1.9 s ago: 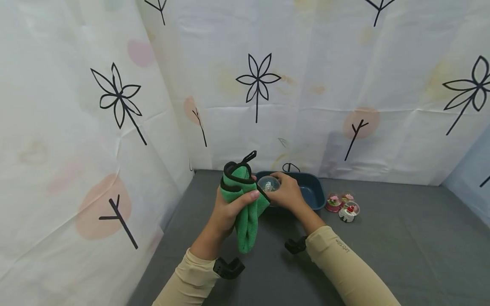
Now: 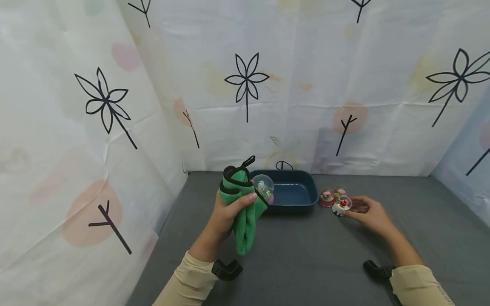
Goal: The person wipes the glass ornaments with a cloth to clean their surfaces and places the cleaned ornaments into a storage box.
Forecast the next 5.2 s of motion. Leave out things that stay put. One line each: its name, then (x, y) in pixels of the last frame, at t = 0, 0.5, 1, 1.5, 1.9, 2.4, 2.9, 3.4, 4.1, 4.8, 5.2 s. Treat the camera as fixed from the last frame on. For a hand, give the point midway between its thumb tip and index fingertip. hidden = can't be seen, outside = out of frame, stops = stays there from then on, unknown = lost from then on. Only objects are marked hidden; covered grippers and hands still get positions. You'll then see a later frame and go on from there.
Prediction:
green cloth with black trim: (243, 203) (244, 203) (244, 204) (244, 205) (247, 206) (249, 208) (251, 211) (246, 208) stops
small snow globe with white base and red figure: (342, 206) (342, 205) (343, 207) (345, 205) (333, 194) (299, 192) (273, 198) (267, 198) stops
left hand: (253, 190) (254, 191) (255, 192) (255, 193) (257, 197) (260, 200) (264, 198) (259, 194) stops
right hand: (347, 207) (343, 209) (342, 211) (343, 208) (334, 199) (302, 196) (273, 200) (268, 202) stops

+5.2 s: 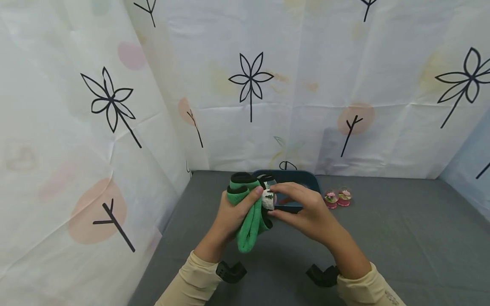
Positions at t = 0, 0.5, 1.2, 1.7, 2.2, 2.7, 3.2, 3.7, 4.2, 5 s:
green cloth with black trim: (248, 208) (251, 213) (249, 210) (250, 212) (251, 214) (250, 212) (253, 216) (251, 214) (252, 214) (254, 217)
small snow globe with white base and red figure: (267, 200) (271, 198) (269, 198) (271, 200) (273, 199) (270, 199) (274, 199) (279, 198) (292, 192) (282, 206)
left hand: (260, 194) (265, 197) (260, 196) (264, 198) (266, 199) (263, 196) (266, 202) (264, 199) (263, 200) (270, 205)
right hand: (270, 205) (272, 199) (274, 203) (274, 204) (275, 201) (274, 204) (277, 200) (281, 199) (292, 185) (276, 209)

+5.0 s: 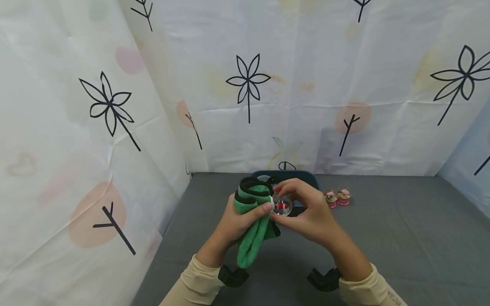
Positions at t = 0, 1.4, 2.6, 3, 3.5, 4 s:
small snow globe with white base and red figure: (281, 206) (275, 198) stops
left hand: (269, 205) (266, 199) (265, 198) (266, 199) (268, 199) (262, 195)
right hand: (274, 209) (274, 195) (274, 202) (274, 197) (278, 196) (273, 201)

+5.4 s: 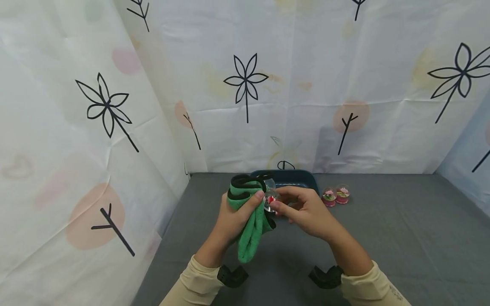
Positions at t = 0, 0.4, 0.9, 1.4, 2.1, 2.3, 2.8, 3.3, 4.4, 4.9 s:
small snow globe with white base and red figure: (271, 201) (270, 200) (271, 202) (270, 200) (276, 195) (285, 184) (294, 177) (289, 189) (285, 196) (283, 197)
right hand: (272, 201) (269, 204) (272, 198) (269, 201) (280, 197) (292, 186) (296, 175) (289, 185) (281, 194) (288, 190)

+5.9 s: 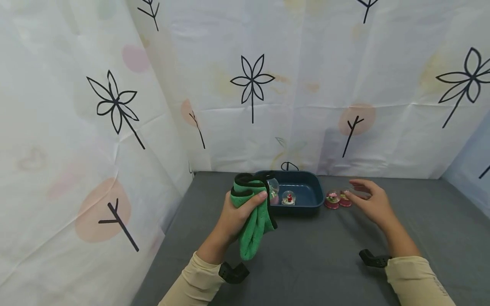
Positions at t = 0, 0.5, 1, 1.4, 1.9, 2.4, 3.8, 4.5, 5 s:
small snow globe with pink base: (345, 199) (345, 199) (345, 196) (345, 196) (349, 189) (344, 179) (281, 205) (276, 201) (277, 202)
right hand: (348, 188) (349, 192) (347, 197) (345, 199) (352, 187) (345, 178) (281, 208) (281, 207) (280, 204)

